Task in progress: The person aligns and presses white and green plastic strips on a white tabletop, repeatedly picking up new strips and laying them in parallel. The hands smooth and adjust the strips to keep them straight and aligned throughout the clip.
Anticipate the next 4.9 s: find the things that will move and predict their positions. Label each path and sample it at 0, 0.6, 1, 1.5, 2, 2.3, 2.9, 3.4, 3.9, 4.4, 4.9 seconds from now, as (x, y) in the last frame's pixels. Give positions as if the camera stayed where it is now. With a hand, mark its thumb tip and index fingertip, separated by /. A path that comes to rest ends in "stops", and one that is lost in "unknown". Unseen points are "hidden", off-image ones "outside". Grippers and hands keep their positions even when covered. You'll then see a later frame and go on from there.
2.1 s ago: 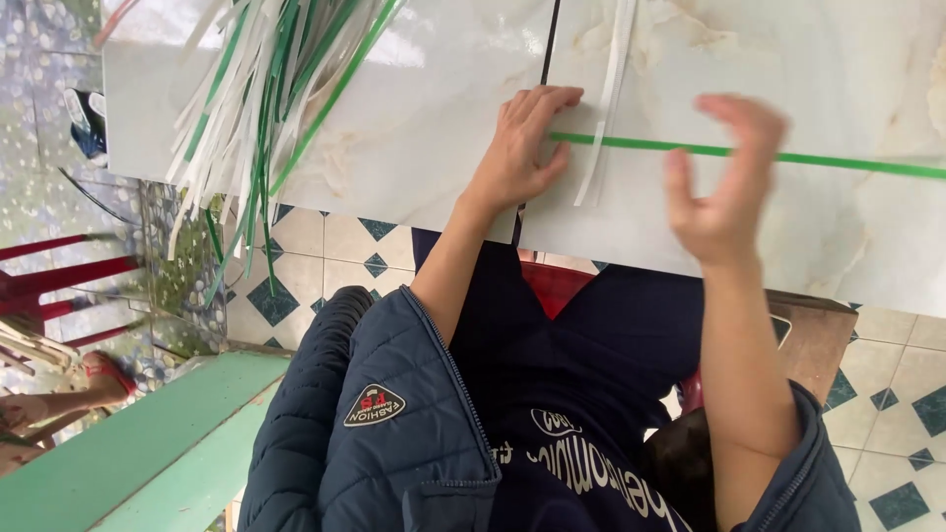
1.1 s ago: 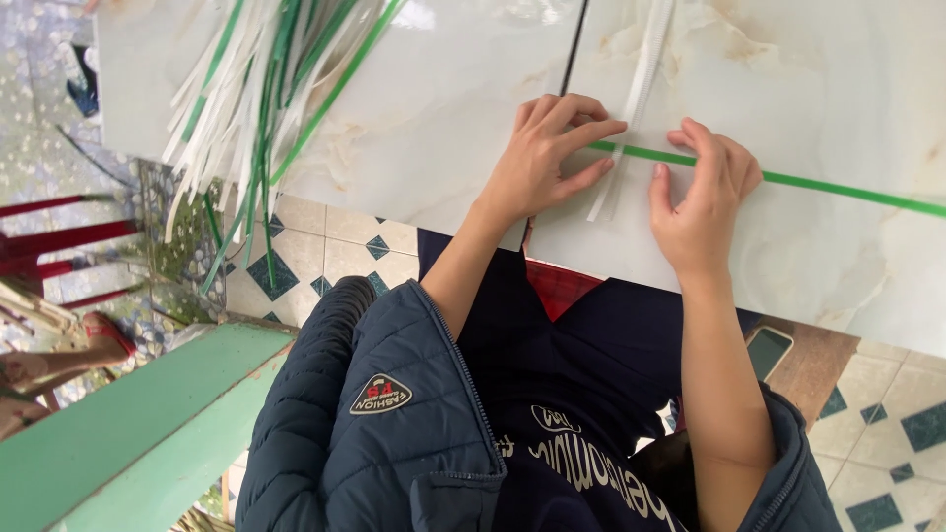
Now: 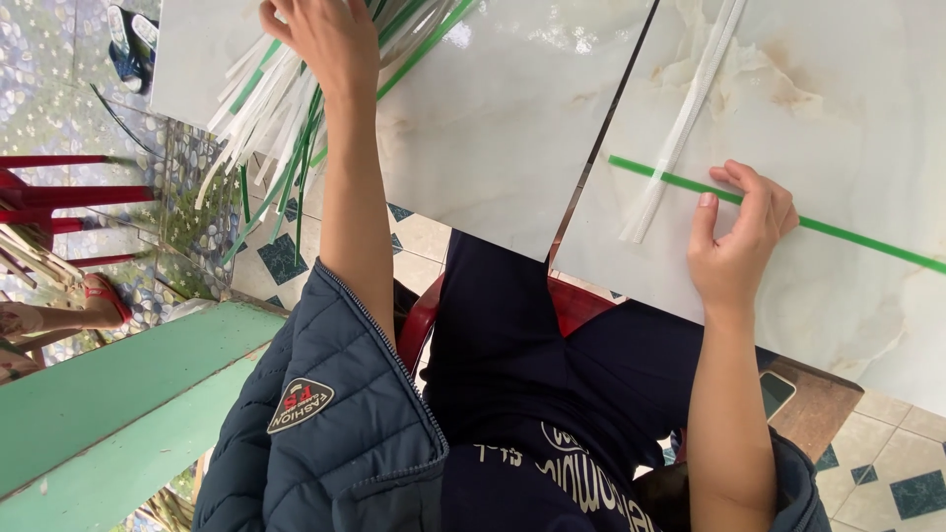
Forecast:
green plastic strip: (800, 220) (800, 220) (800, 220) (800, 220) (800, 220) (800, 220) (800, 220) (800, 220) (800, 220) (800, 220) (827, 210)
white plastic strip: hidden hidden outside (208, 46) (252, 118) (505, 164) (879, 233) (927, 118) (801, 116) (740, 108) (719, 103)
left hand: outside outside (272, 22)/(266, 7) (168, 128)/(144, 114) (214, 210)/(208, 187) (608, 239)/(624, 236) (677, 276)/(652, 287) (664, 193)/(675, 162) (674, 200)/(674, 163) stops
right hand: (713, 198)/(725, 170) (713, 201)/(729, 173) (714, 200)/(730, 173) (714, 203)/(729, 174) (718, 199)/(733, 175) (736, 298)/(730, 217) (810, 238)/(770, 245) (888, 118)/(890, 128) (752, 154)/(754, 141) (703, 174)/(733, 155) (673, 203)/(693, 174)

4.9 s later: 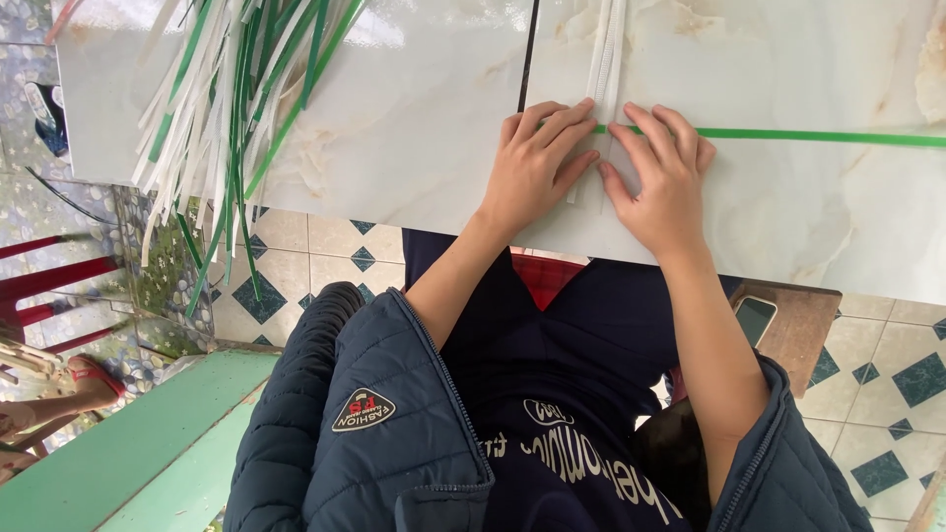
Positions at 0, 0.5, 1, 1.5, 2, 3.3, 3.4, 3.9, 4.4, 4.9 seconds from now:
green plastic strip: (742, 133) (744, 134) (743, 134) (743, 134) (743, 134) (746, 144) (745, 144) (744, 160) (744, 159) (745, 149)
left hand: (599, 151)/(594, 123) (571, 148)/(594, 118) (575, 149)/(594, 118) (574, 150)/(592, 128) (575, 159)/(592, 128) (578, 157)/(580, 104) (579, 157)/(581, 106) (575, 157)/(591, 119) (574, 152)/(588, 131) (576, 153)/(593, 129)
right hand: (601, 158)/(613, 126) (606, 146)/(604, 119) (600, 158)/(599, 118) (601, 159)/(597, 124) (598, 155)/(594, 122) (597, 160)/(618, 114) (597, 160)/(618, 117) (596, 158)/(616, 125) (601, 156)/(607, 133) (593, 156)/(596, 129)

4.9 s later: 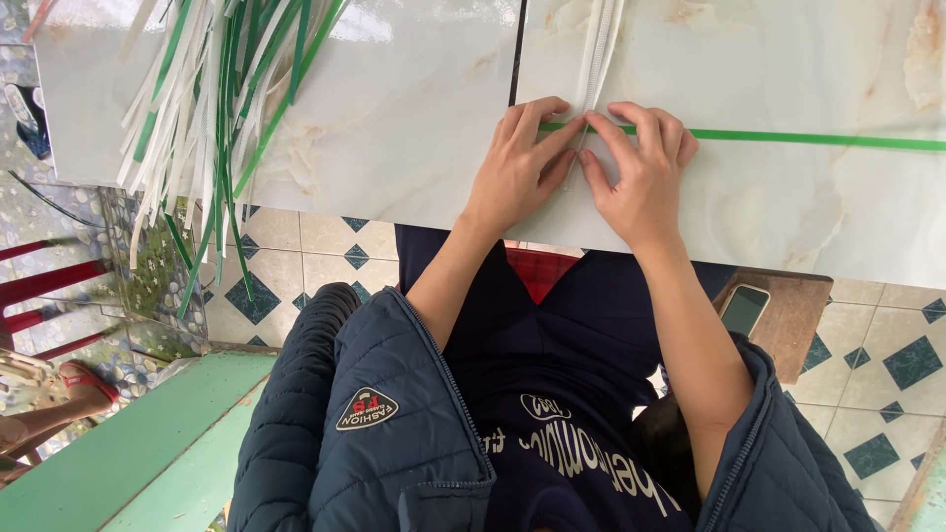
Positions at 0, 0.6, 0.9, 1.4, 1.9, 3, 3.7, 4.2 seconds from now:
left hand: (567, 144)/(584, 119) (565, 144)/(583, 119) (565, 144)/(583, 119) (566, 144)/(582, 119) (562, 140)/(582, 118) (551, 137)/(575, 95) (536, 143)/(559, 91) (561, 140)/(572, 99)
right hand: (585, 146)/(587, 119) (583, 148)/(591, 119) (589, 149)/(591, 120) (591, 147)/(590, 121) (598, 144)/(592, 120) (599, 144)/(598, 118) (630, 150)/(628, 109) (606, 145)/(613, 114)

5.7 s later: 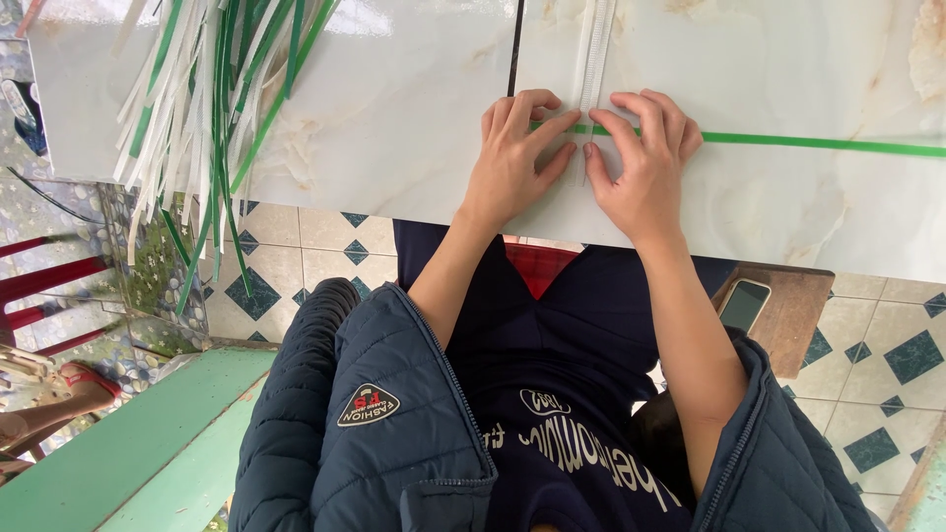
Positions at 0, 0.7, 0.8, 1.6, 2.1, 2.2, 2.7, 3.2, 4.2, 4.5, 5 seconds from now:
left hand: (569, 141)/(579, 116) (573, 147)/(577, 115) (573, 147)/(578, 115) (569, 145)/(579, 119) (547, 316)/(538, 314) (544, 320)/(538, 314) (538, 325)/(540, 316) (558, 351)/(542, 328) (561, 171)/(551, 174) (573, 138)/(583, 108) (570, 133)/(581, 103)
right hand: (592, 141)/(591, 115) (590, 142)/(594, 119) (590, 141)/(595, 118) (591, 140)/(595, 117) (613, 136)/(602, 105) (611, 136)/(601, 105) (606, 139)/(602, 107) (607, 137)/(606, 103) (592, 136)/(595, 114) stops

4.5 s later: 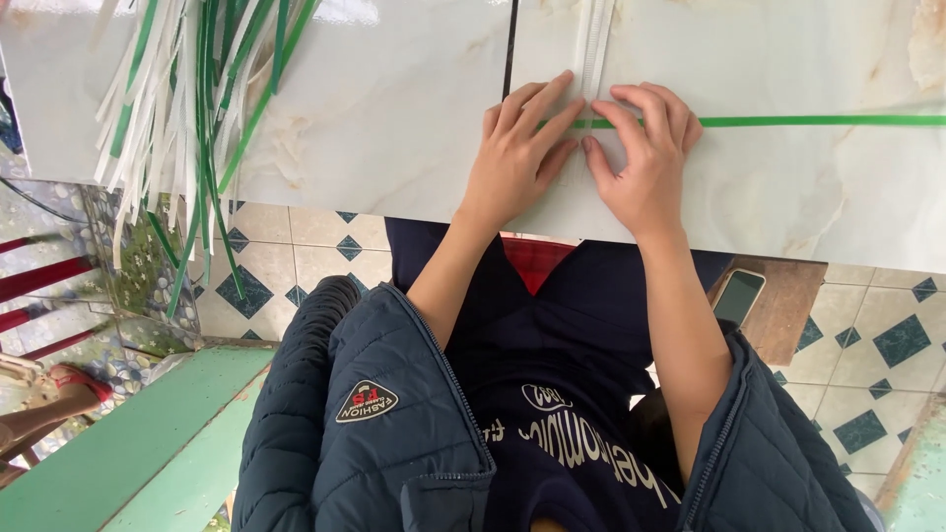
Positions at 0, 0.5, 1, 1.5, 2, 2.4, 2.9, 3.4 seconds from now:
green plastic strip: (290, 44) (290, 44) (290, 44) (290, 44) (290, 44) (221, 136) (276, 67) hidden
left hand: (574, 136)/(584, 105) (571, 131)/(583, 100) (569, 130)/(584, 99) (567, 131)/(582, 94) (285, 26)/outside (313, 4)/(312, 7) (390, 1)/(385, 13) unknown
right hand: (591, 135)/(594, 111) (595, 135)/(593, 109) (598, 133)/(593, 109) (608, 129)/(595, 104) (617, 133)/(609, 100) (614, 134)/(610, 100) (611, 133)/(610, 101) (732, 158)/(741, 129)

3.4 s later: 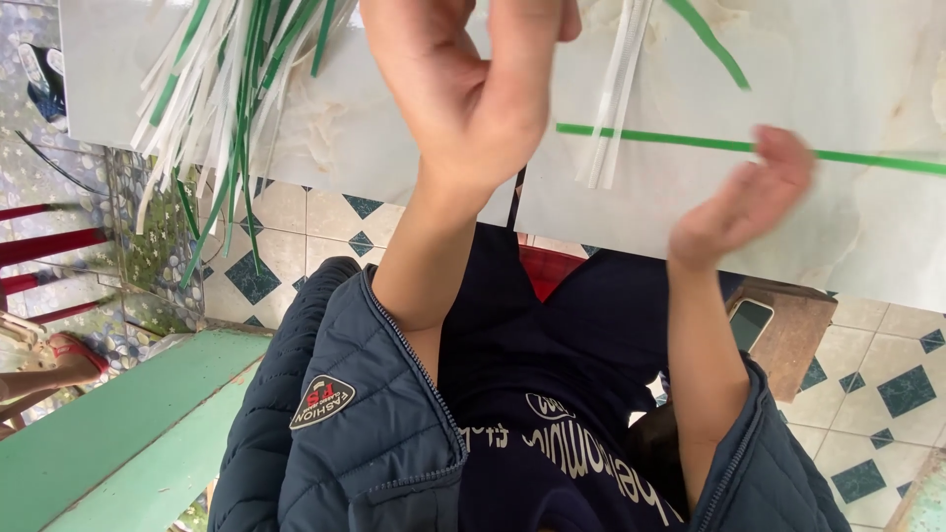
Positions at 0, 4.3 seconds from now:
right hand: (759, 166)/(771, 138) (863, 92)/(840, 98)

